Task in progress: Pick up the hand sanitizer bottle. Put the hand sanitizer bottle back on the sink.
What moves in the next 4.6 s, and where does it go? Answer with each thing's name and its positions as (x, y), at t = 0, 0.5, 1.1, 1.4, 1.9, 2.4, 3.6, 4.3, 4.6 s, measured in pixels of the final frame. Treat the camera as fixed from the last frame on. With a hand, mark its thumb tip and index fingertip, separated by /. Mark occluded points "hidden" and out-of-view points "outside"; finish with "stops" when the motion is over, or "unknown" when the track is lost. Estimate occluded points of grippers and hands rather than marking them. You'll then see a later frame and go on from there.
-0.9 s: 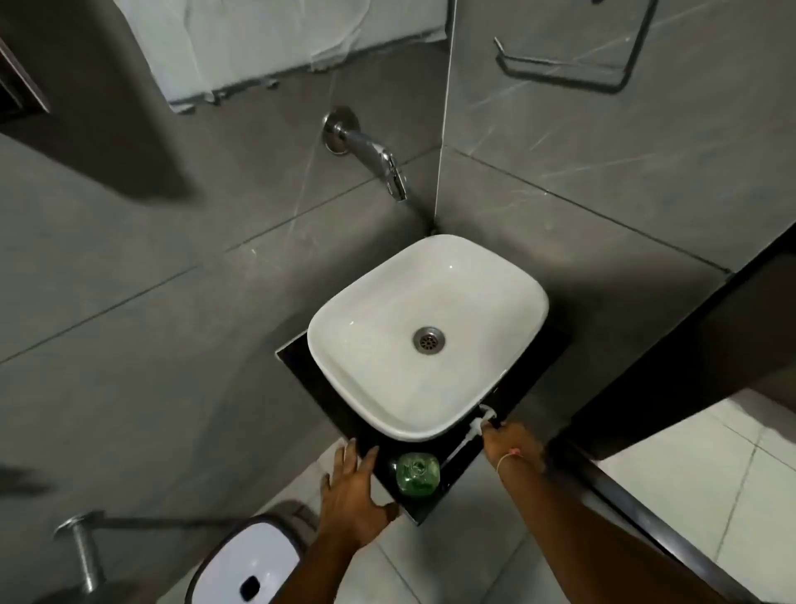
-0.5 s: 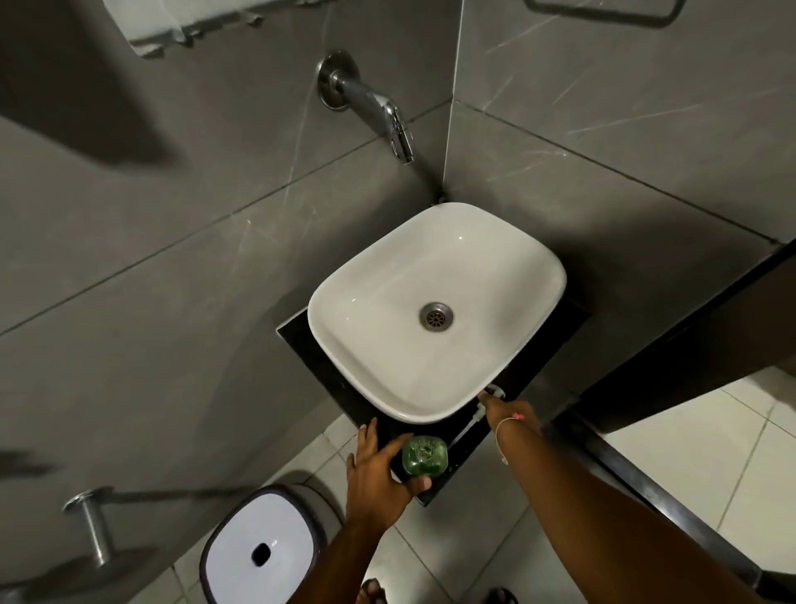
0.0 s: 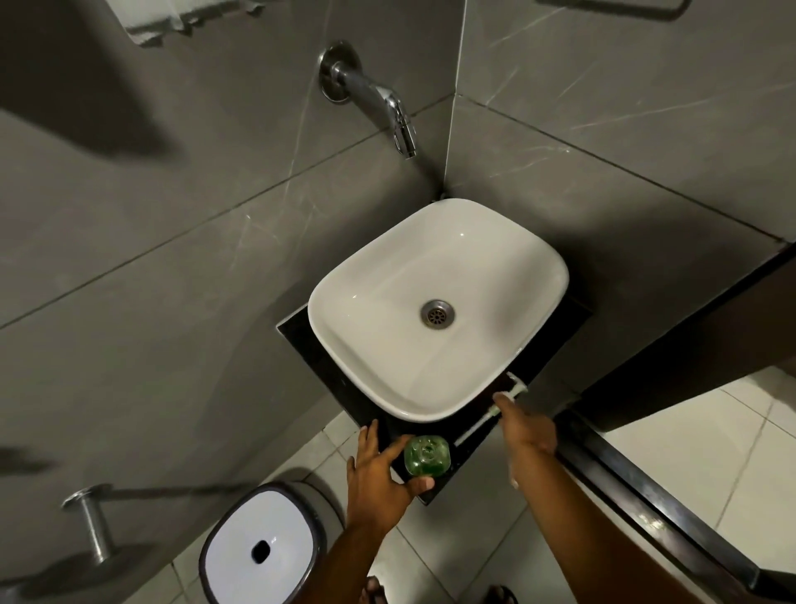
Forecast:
white pump dispenser top with tube: (496, 407) (462, 425) (428, 447) (431, 446) stops
left hand: (440, 482)/(413, 434) (434, 482)/(414, 433) (425, 479)/(411, 432) (426, 479)/(412, 434) (422, 477)/(410, 435) (424, 477)/(411, 436) (424, 475)/(410, 436) (427, 477)/(410, 435) (429, 480)/(411, 433)
right hand: (497, 395)/(505, 418) (452, 442)/(464, 433) (417, 468)/(438, 456) (414, 465)/(433, 456) (409, 462)/(438, 458) (406, 465)/(437, 452) (411, 466)/(429, 436) (410, 465)/(433, 450) (455, 451)/(448, 425)

